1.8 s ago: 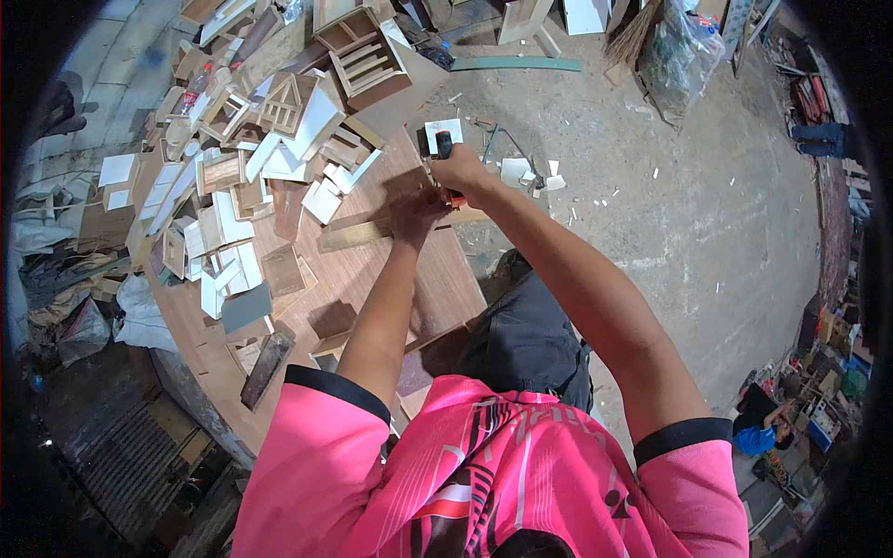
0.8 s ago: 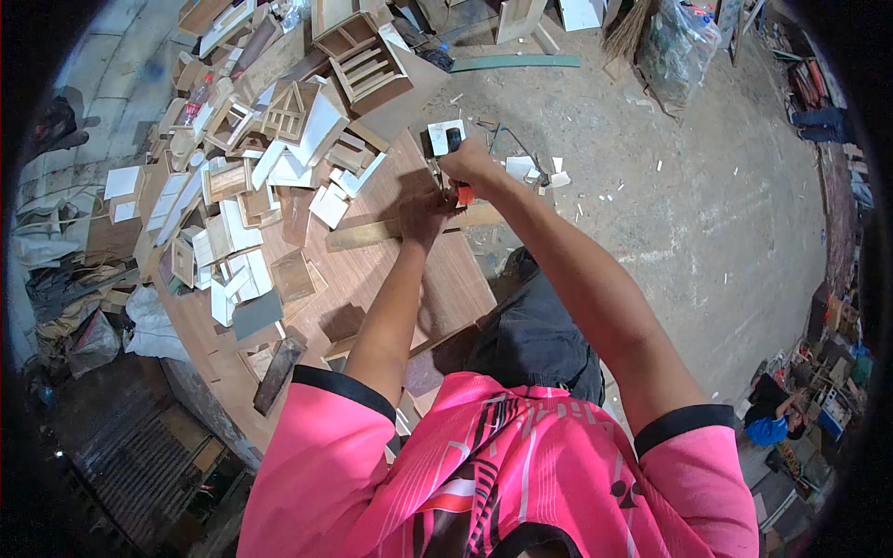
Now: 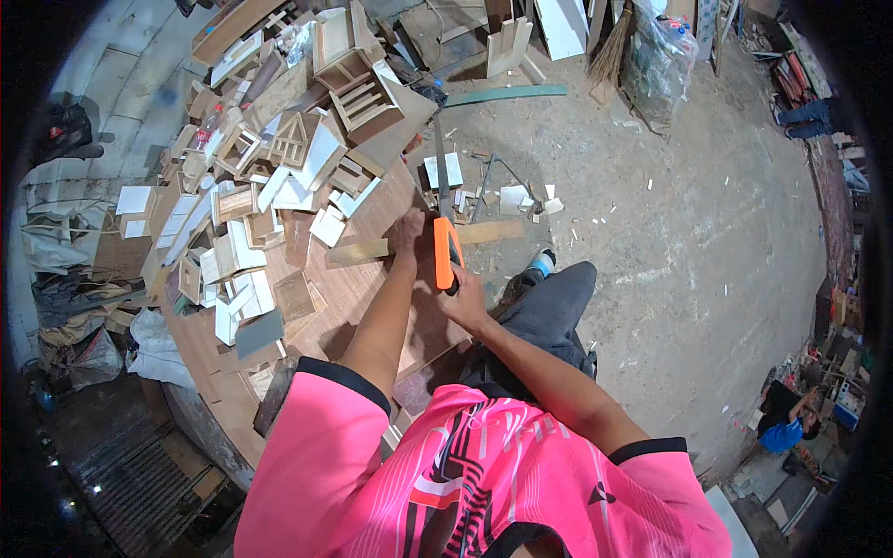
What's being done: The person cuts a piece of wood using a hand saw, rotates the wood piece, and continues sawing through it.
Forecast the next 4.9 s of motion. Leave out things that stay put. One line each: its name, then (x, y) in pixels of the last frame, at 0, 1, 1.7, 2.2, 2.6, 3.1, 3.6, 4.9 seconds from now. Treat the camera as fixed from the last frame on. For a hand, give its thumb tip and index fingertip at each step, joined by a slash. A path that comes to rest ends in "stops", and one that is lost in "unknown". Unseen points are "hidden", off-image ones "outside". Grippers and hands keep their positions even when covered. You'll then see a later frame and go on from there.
hand saw with orange and black handle: (442, 234) (470, 224) (552, 223) (498, 243) (473, 262) (475, 263) (466, 264) (445, 228)
long thin wooden strip: (427, 241) (436, 237) (441, 238) (434, 231) (439, 230) (439, 230) (436, 232) (382, 263)
left hand: (416, 215)/(416, 219) (433, 213)/(425, 222) (432, 218)/(422, 232) (423, 217)/(416, 227) (408, 218)/(408, 225) (413, 214)/(412, 222) (412, 215)/(408, 224) (435, 216)/(424, 226)
right hand: (438, 287)/(440, 272) (452, 270)/(458, 277) (551, 272)/(553, 253) (506, 307)/(512, 288) (488, 325)/(493, 303) (490, 325)/(493, 310) (483, 325)/(487, 312) (459, 286)/(461, 270)

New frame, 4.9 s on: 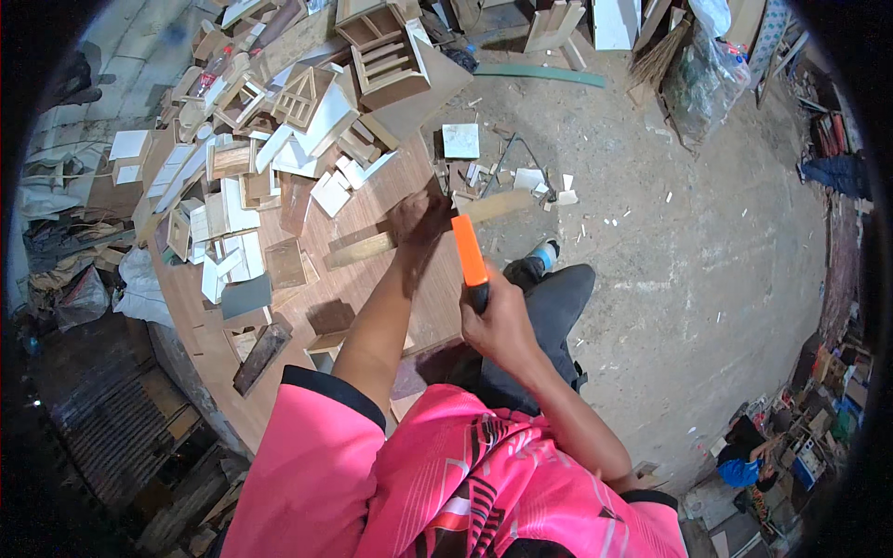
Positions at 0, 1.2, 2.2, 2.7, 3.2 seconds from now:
hand saw with orange and black handle: (465, 234) (489, 318) (482, 295) (494, 311) (464, 233)
long thin wooden strip: (386, 243) (458, 214) (457, 211) (462, 212) (392, 237)
right hand: (469, 301)/(474, 285) (488, 410)/(493, 385) (480, 380)/(491, 339) (493, 411)/(496, 378) (466, 293)/(468, 278)

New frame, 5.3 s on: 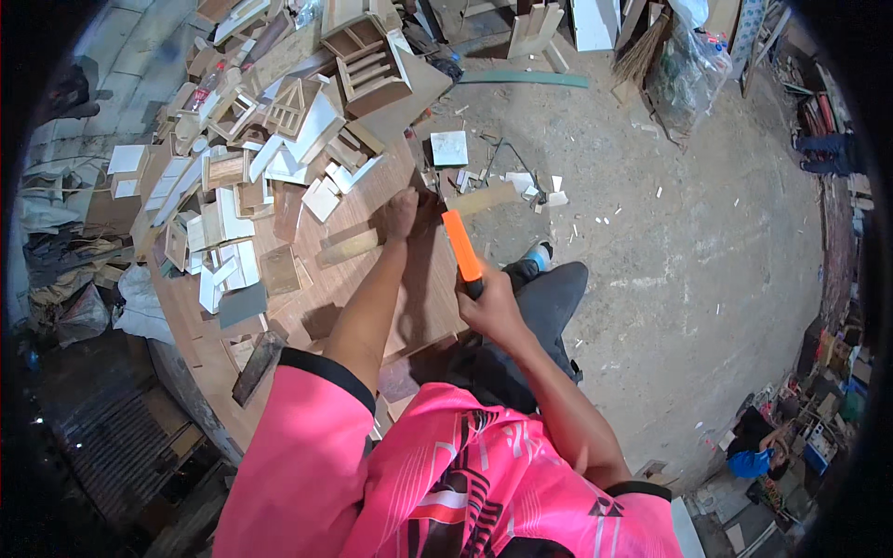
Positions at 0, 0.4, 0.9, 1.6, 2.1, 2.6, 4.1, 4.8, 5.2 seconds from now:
hand saw with orange and black handle: (456, 230) (446, 219) (444, 198) (424, 202) (440, 205) (464, 236) (471, 227) (475, 201) (508, 190)
long thin wooden strip: (424, 216) (376, 237) (378, 237) (361, 244) (379, 231) (392, 246) (395, 265) (390, 270) (399, 267)
left hand: (413, 197)/(412, 201) (426, 198)/(420, 200) (440, 205)/(430, 207) (432, 206)/(419, 198) (437, 210)/(420, 204) (449, 236)/(439, 237) (454, 255)/(438, 261) (448, 250)/(439, 257) (458, 258)/(446, 258)
right hand: (460, 298)/(461, 284) (445, 274)/(452, 261) (433, 241)/(447, 223) (402, 173)/(409, 171) (428, 172)/(428, 177) (449, 197)/(452, 200) (459, 196)/(466, 198) (472, 205)/(474, 210) (503, 227)/(511, 227)

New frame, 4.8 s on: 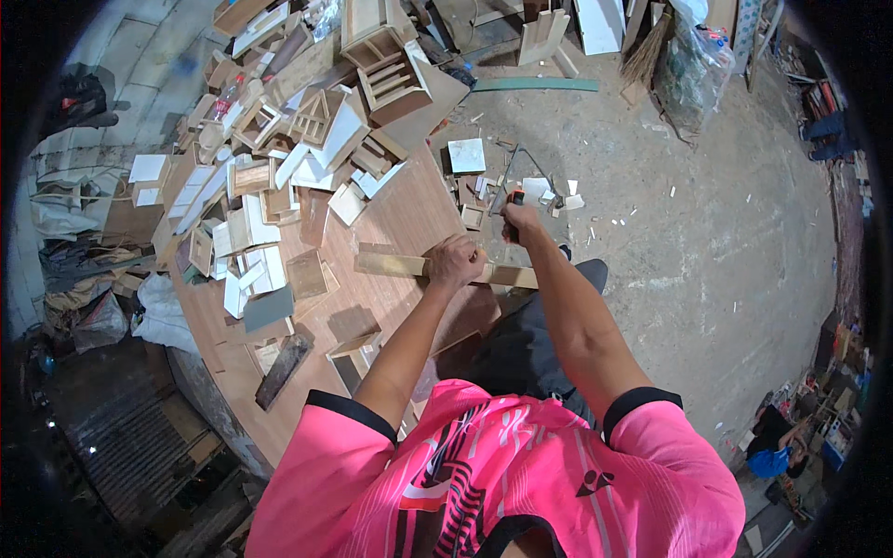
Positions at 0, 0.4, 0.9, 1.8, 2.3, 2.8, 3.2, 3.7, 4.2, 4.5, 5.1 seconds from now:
hand saw with orange and black handle: (508, 202) (542, 190) (550, 244) (572, 282) (567, 288) (566, 287) (572, 286) (592, 283) (574, 286) (555, 295) (528, 313)
long thin wooden strip: (426, 266) (434, 263) (480, 264) (481, 288) (481, 288) (478, 291) (467, 288) (456, 282) (460, 235) (464, 235) (454, 234)
small white rectangular board piece: hidden hidden (465, 266) (447, 295) (447, 296) (445, 295) (434, 290) (426, 284) (444, 241) (451, 244) hidden
left hand: (483, 248)/(473, 255) (492, 256)/(480, 256) (474, 274)/(473, 257) (484, 275)/(481, 296) (484, 279)/(478, 295) (482, 281)/(478, 296) (472, 278)/(467, 296) (460, 272)/(457, 287) (462, 251)/(454, 227) (465, 250)/(461, 226) (446, 207)/(444, 211)
right hand: (505, 206)/(507, 211) (537, 225)/(545, 226) (550, 298)/(560, 294) (564, 345)/(578, 343) (557, 346)/(568, 343) (555, 346)/(564, 340) (562, 344)/(570, 339) (579, 338)/(589, 335) (566, 343)/(575, 339) (551, 354)/(562, 350) (536, 381)/(538, 370)

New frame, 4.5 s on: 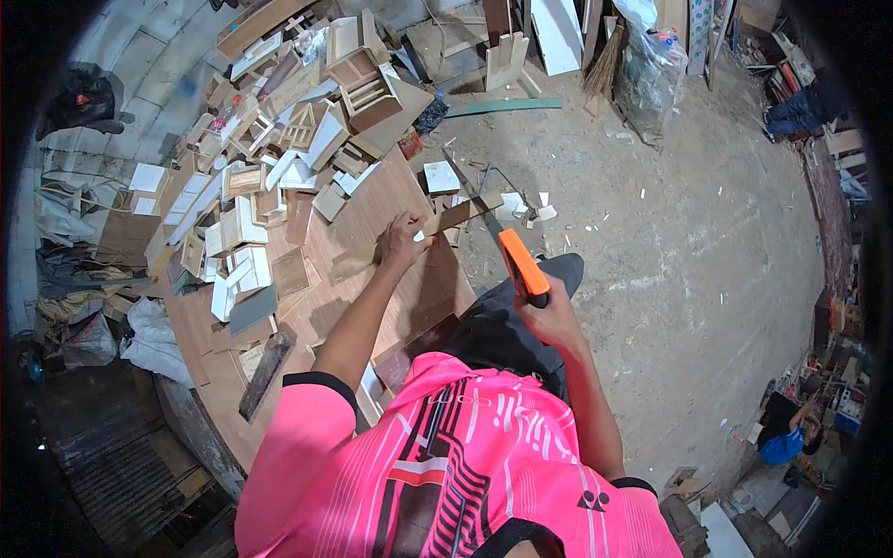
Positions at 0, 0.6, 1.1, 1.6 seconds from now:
hand saw with orange and black handle: (509, 244) (484, 260) (463, 262) (447, 225)
left hand: (432, 241)/(427, 220) (414, 208)/(412, 212) (424, 208)/(418, 221) (422, 213)/(417, 223)
right hand: (515, 303)/(525, 297) (503, 327)/(502, 315) (484, 330)/(482, 304) (452, 294)/(456, 252)

